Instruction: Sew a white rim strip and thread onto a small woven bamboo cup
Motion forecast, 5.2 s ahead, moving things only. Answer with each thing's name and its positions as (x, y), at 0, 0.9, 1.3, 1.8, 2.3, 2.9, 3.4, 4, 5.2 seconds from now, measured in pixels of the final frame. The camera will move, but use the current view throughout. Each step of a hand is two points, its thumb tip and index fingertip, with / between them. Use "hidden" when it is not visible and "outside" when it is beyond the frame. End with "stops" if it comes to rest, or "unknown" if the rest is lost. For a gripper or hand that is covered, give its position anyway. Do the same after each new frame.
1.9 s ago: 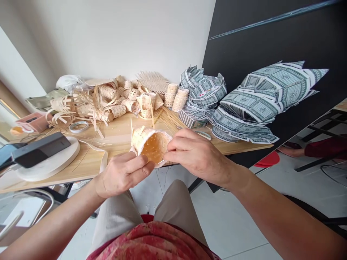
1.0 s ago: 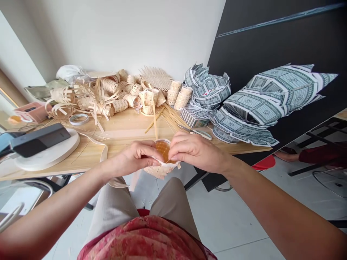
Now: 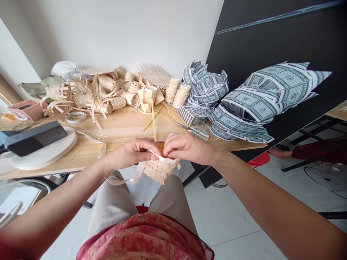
small woven bamboo cup with white rim: (160, 165) (161, 167) (160, 162) (159, 136) (155, 131) (124, 118) (118, 121) (151, 135) (137, 126)
long white rim strip: (111, 179) (112, 181) (113, 179) (101, 154) (101, 157) (97, 160) (110, 180) (98, 163) (100, 162)
needle with dark thread: hidden hidden hidden (167, 150) (164, 146) (170, 152) (171, 160) (153, 176) (151, 175)
left hand: (161, 159)/(162, 161) (163, 160)/(164, 162) (160, 156)/(161, 158) (154, 147)/(159, 150) (153, 144)/(161, 142) (123, 132)/(131, 127) (121, 130)/(125, 126) (143, 138)/(142, 136) (142, 144)/(149, 139)
right hand: (166, 155)/(164, 160) (170, 156)/(169, 162) (165, 152)/(164, 157) (168, 130)/(163, 129) (154, 167)/(157, 175) (210, 157)/(204, 159) (236, 163)/(232, 163) (160, 141)/(149, 143) (165, 145)/(157, 153)

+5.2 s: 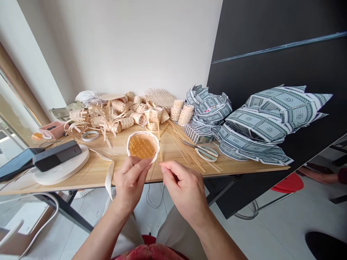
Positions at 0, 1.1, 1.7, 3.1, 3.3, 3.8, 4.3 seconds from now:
small woven bamboo cup with white rim: (143, 147) (153, 155) (162, 165) (143, 160) (132, 153) (137, 146) (137, 144)
long white rim strip: (109, 181) (108, 181) (108, 179) (109, 196) (110, 192) (118, 183) (121, 173)
needle with dark thread: (155, 196) (157, 193) hidden hidden (167, 146) (162, 148) (158, 143)
white-handled scissors: (203, 151) (203, 151) (203, 151) (203, 151) (203, 151) (203, 151) (197, 146)
left hand: (147, 164)/(153, 160) (152, 170)/(158, 168) (160, 178)/(165, 179) (140, 160)/(144, 164) (130, 154)/(135, 156) (137, 146)/(141, 145) (135, 151)/(139, 147)
right hand: (168, 167)/(161, 174) (172, 160)/(168, 163) (188, 135)/(189, 141) unknown

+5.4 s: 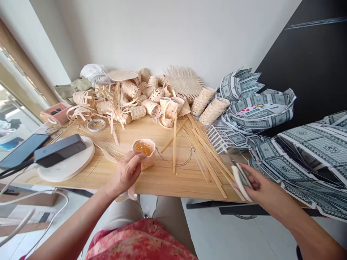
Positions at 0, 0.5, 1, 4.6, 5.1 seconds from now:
small woven bamboo cup with white rim: (144, 153) (145, 154) (135, 147) (143, 150) (140, 152)
long white rim strip: (120, 198) (121, 199) (116, 195) (113, 189) (114, 192)
white-handled scissors: (239, 178) (189, 192) (156, 182) hidden (150, 157)
left hand: (138, 161)/(148, 159) (138, 157)/(143, 156) (129, 153)/(135, 151) (129, 153)/(129, 152) (130, 151)/(132, 152)
right hand: (234, 179)/(235, 164) (191, 191)/(176, 176) (161, 182)/(148, 171) unknown

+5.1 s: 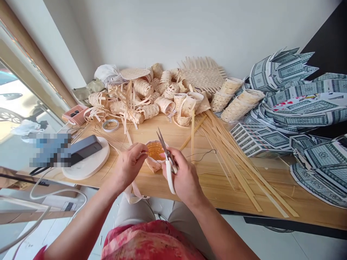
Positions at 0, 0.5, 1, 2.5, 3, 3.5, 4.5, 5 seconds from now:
small woven bamboo cup with white rim: (155, 155) (155, 149) (155, 151) (158, 147) (155, 146) (154, 143) (153, 141) (152, 140)
long white rim strip: (130, 196) (128, 195) (129, 192) (131, 193) (134, 197) (136, 196) stops
white-handled scissors: (169, 162) (164, 156) (179, 145) hidden hidden (171, 192) hidden hidden
left hand: (145, 153)/(147, 154) (148, 157)/(144, 161) (153, 155)/(148, 159) (150, 153)/(149, 149) (146, 158)/(153, 156) (149, 156)/(150, 160) (149, 158)/(151, 161) (148, 161)/(152, 163)
right hand: (163, 163)/(161, 150) (162, 159)/(155, 148) (171, 148)/(170, 135) unknown

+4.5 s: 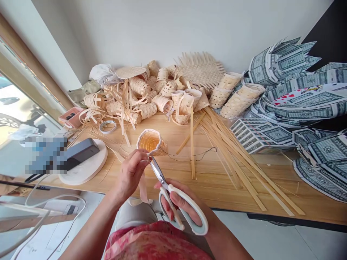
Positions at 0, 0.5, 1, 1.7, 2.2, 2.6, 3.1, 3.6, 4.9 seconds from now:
small woven bamboo cup with white rim: (150, 142) (149, 142) (149, 142) (150, 150) (153, 152) (147, 151) (149, 151) (148, 151) (154, 149)
long white rim strip: (134, 201) (135, 201) (134, 202) (134, 201) (134, 202) (133, 201) (134, 200) (133, 200) (119, 158)
white-handled scissors: hidden hidden hidden (169, 197) (168, 199) (170, 203) (168, 196) (164, 194) (243, 205)
left hand: (147, 161)/(149, 164) (146, 163)/(150, 166) (147, 167)/(149, 170) (145, 166)/(148, 170) (141, 162)/(149, 161) (141, 163)/(149, 163) (144, 167)/(152, 168) (142, 167)/(151, 168) (155, 157)/(156, 157)

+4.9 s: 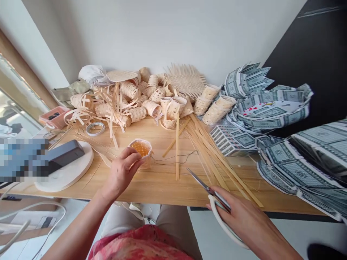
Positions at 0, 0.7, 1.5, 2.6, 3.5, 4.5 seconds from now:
small woven bamboo cup with white rim: (141, 152) (142, 151) (136, 152) (136, 154) (133, 154) (135, 150)
long white rim strip: (106, 160) (113, 192) (103, 160) (114, 195) (100, 169) (106, 180)
needle with dark thread: (176, 160) (176, 160) (171, 160) hidden (175, 174) hidden
white-handled scissors: (217, 202) (250, 185) (263, 194) stops
left hand: (142, 159)/(143, 160) (135, 152)/(137, 149) (137, 161)/(139, 159) (128, 161)/(130, 156) (132, 166)/(135, 164) (156, 184)/(167, 195)
right hand: (213, 200)/(207, 191) (253, 182)/(252, 185) (198, 147)/(194, 148) unknown

